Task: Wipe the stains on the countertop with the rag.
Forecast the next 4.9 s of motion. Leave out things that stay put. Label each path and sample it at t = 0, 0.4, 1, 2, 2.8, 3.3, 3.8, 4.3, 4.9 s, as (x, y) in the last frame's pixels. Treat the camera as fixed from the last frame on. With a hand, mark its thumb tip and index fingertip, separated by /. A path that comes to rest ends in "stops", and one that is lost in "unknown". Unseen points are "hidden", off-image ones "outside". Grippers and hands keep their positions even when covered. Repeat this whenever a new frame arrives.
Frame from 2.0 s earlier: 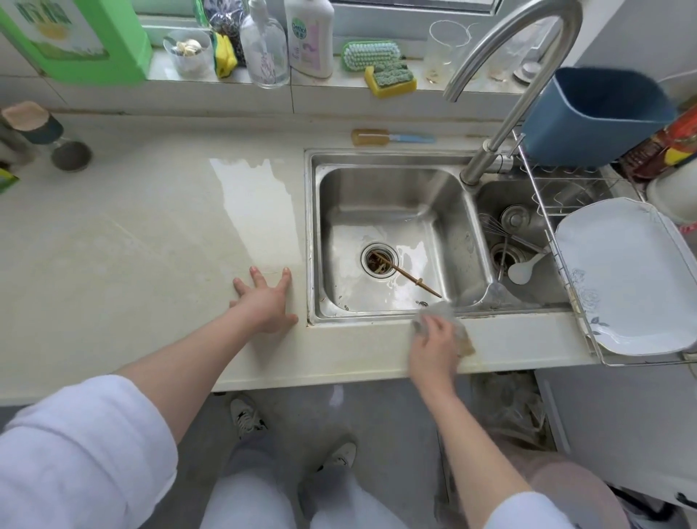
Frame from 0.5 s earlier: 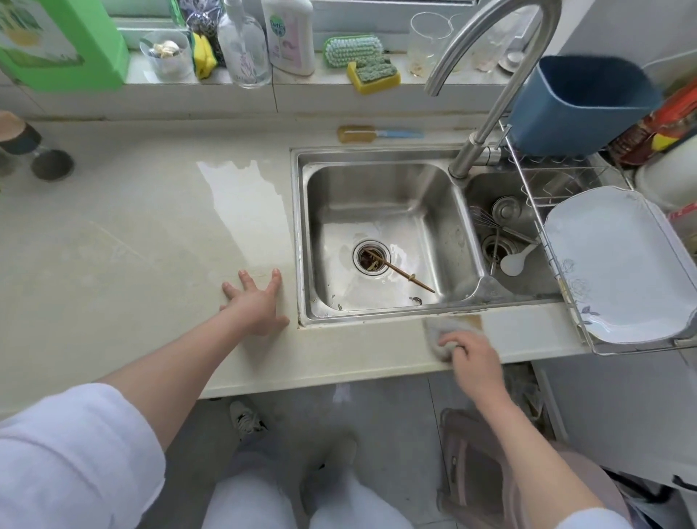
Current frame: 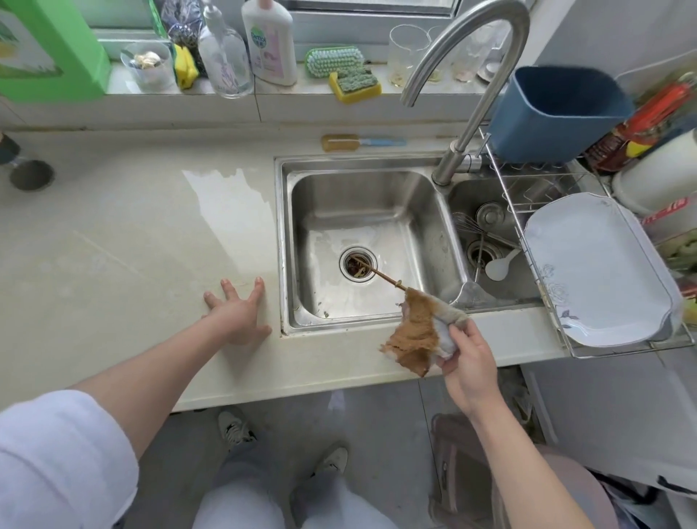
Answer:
stained brown rag: (420, 332) (456, 340) (406, 323) (346, 357) (220, 386) (217, 373) (252, 343) (265, 290) (161, 329)
left hand: (273, 326)/(259, 278) (272, 326)/(258, 277) (272, 325)/(258, 277) (273, 324)/(258, 276) (245, 313)/(246, 284) (187, 306)/(179, 263) (187, 305)/(179, 264) (164, 269)/(167, 236) (174, 259)/(167, 216)
right hand: (449, 326)/(443, 314) (499, 334)/(503, 320) (421, 349)/(406, 331) (340, 376)/(336, 365) (223, 397)/(215, 386) (222, 384)/(216, 380) (247, 360)/(243, 352) (256, 307)/(258, 301) (171, 337)/(159, 335)

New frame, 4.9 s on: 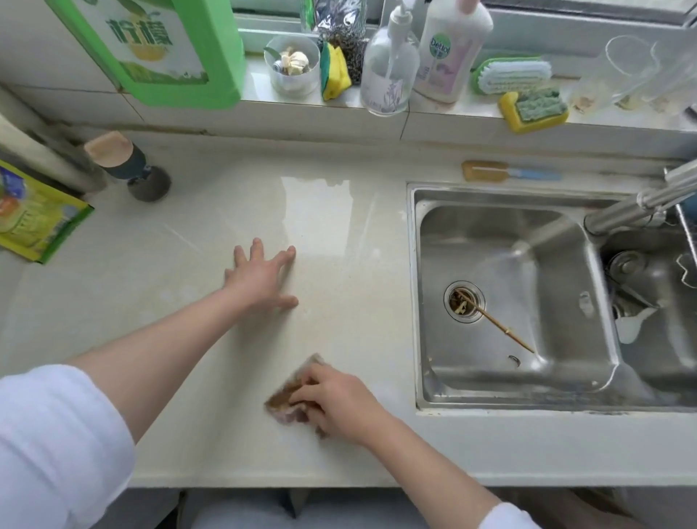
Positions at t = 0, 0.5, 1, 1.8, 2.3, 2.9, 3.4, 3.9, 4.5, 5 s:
stained brown rag: (295, 395) (359, 341) (374, 304) (337, 275) (393, 216) (317, 241) (326, 212) (396, 167) (312, 161) (227, 192)
left hand: (298, 301)/(289, 247) (298, 297)/(290, 245) (290, 275)/(288, 240) (283, 258)/(285, 207) (283, 256)/(285, 205) (282, 226)/(279, 178) (282, 225)/(279, 178) (282, 224)/(281, 177) (213, 249)/(213, 196) (213, 250)/(203, 194)
right hand: (307, 407)/(293, 400) (363, 356)/(352, 345) (374, 315)/(366, 304) (343, 289)/(330, 279) (394, 220)/(392, 213) (327, 258)/(314, 251) (337, 227)/(323, 218) (396, 190)/(387, 176) (308, 176)/(309, 166) (239, 209)/(225, 202)

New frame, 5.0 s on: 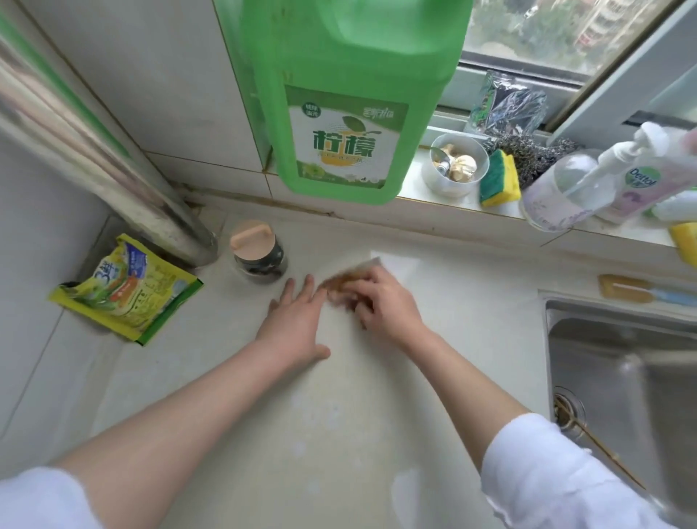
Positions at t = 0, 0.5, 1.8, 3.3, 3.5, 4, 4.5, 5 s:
stained brown rag: (350, 284) (380, 343) (396, 409) outside outside outside outside outside
left hand: (328, 349)/(320, 280) (328, 349)/(321, 280) (328, 350)/(322, 280) (326, 486)/(325, 407) (327, 487)/(325, 406) (326, 487)/(325, 407) (318, 471)/(317, 406) (224, 444)/(229, 379)
right hand: (362, 306)/(345, 294) (394, 358)/(380, 350) (411, 429)/(392, 418) outside outside outside outside outside

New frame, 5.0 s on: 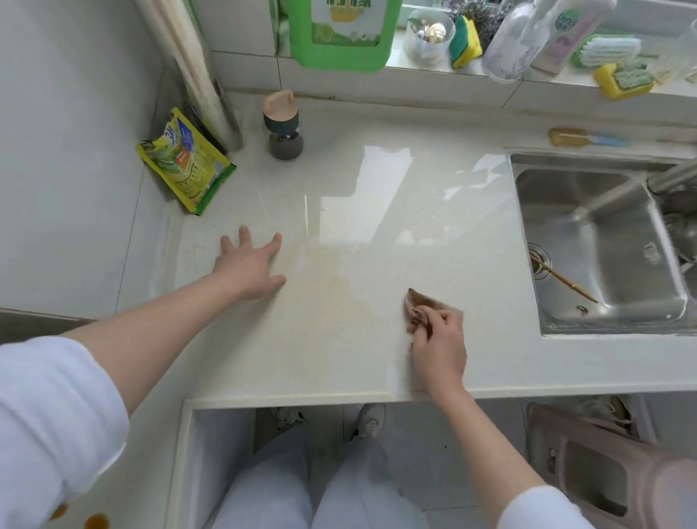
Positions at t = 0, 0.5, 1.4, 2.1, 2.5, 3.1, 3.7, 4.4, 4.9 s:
stained brown rag: (426, 309) (316, 337) (304, 297) (402, 191) (394, 182) (299, 237) (378, 132) (268, 125) (283, 132)
dark spice jar with peach lid: (283, 124) (283, 124) (283, 124) (283, 124) (283, 124) (283, 124) (282, 123) (245, 165) (249, 165)
left hand: (283, 276)/(276, 232) (284, 275)/(276, 231) (283, 276)/(276, 233) (273, 223)/(278, 198) (260, 224)/(278, 197) (243, 220)/(269, 199) (305, 138)/(269, 113) (268, 178)/(233, 147) (270, 179)/(237, 149)
right hand: (424, 330)/(414, 314) (324, 356)/(311, 342) (320, 312)/(305, 302) (395, 209)/(391, 194) (387, 199)/(381, 186) (318, 243)/(300, 243) (383, 149)/(372, 136) (286, 142)/(267, 135) (297, 147)/(278, 132)

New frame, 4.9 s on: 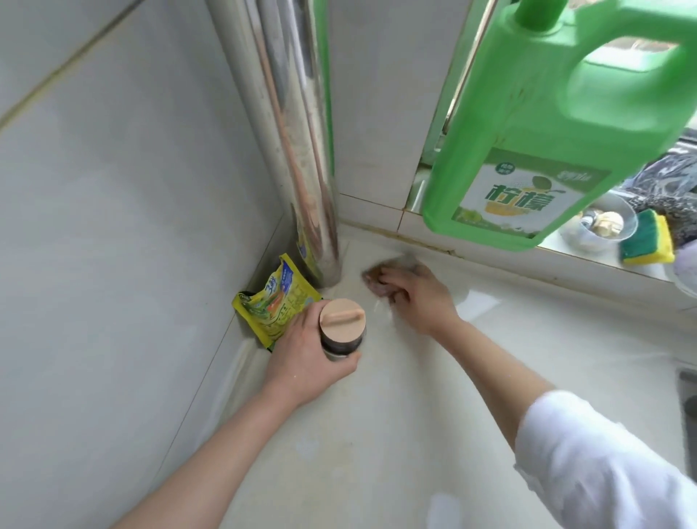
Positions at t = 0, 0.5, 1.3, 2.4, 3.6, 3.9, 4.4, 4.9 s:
stained brown rag: (387, 276) (481, 332) (343, 313) (304, 316) (340, 472) (396, 402) (308, 403) outside
dark spice jar with peach lid: (342, 328) (433, 265) (421, 265) stops
yellow seasoning packet: (276, 301) (276, 301) (295, 294) (287, 281) (361, 284) stops
left hand: (360, 355)/(334, 307) (448, 289)/(419, 253) (279, 308)/(264, 275) (249, 286)/(248, 289) (309, 391)/(325, 360) (296, 397)/(326, 371) (246, 417)/(263, 375) (234, 431)/(261, 396)
right hand: (397, 296)/(381, 275) (489, 359)/(468, 326) (357, 336)/(332, 313) (296, 333)/(285, 310) (366, 495)/(337, 485) (391, 430)/(374, 399) (312, 437)/(288, 417) outside

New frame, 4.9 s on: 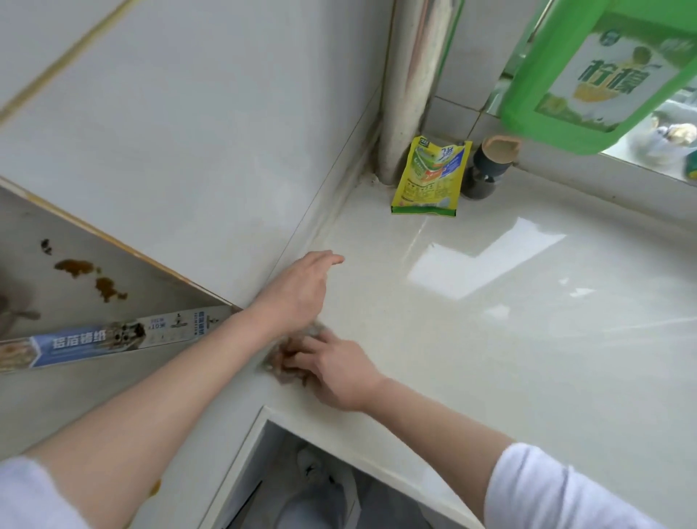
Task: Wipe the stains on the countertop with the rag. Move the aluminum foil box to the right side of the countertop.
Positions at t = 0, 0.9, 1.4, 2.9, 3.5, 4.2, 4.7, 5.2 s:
stained brown rag: (295, 356) (299, 378) (309, 405) (515, 467) (388, 415) (176, 373) (207, 387) (455, 400)
long blue and white aluminum foil box: (109, 339) (109, 339) (109, 339) (109, 339) (109, 339) (92, 345) (102, 355) (358, 357)
left hand: (318, 274)/(339, 255) (346, 282)/(369, 260) (344, 280)/(368, 261) (321, 326)/(352, 311) (304, 363)/(334, 345) (64, 380)/(90, 318) (78, 380)/(101, 346) (333, 373)/(342, 331)
right hand: (308, 375)/(290, 369) (305, 401)/(289, 389) (317, 434)/(311, 433) (524, 483)/(509, 484) (417, 418)/(396, 427) (166, 356)/(182, 306) (210, 361)/(211, 327) (453, 375)/(447, 337)

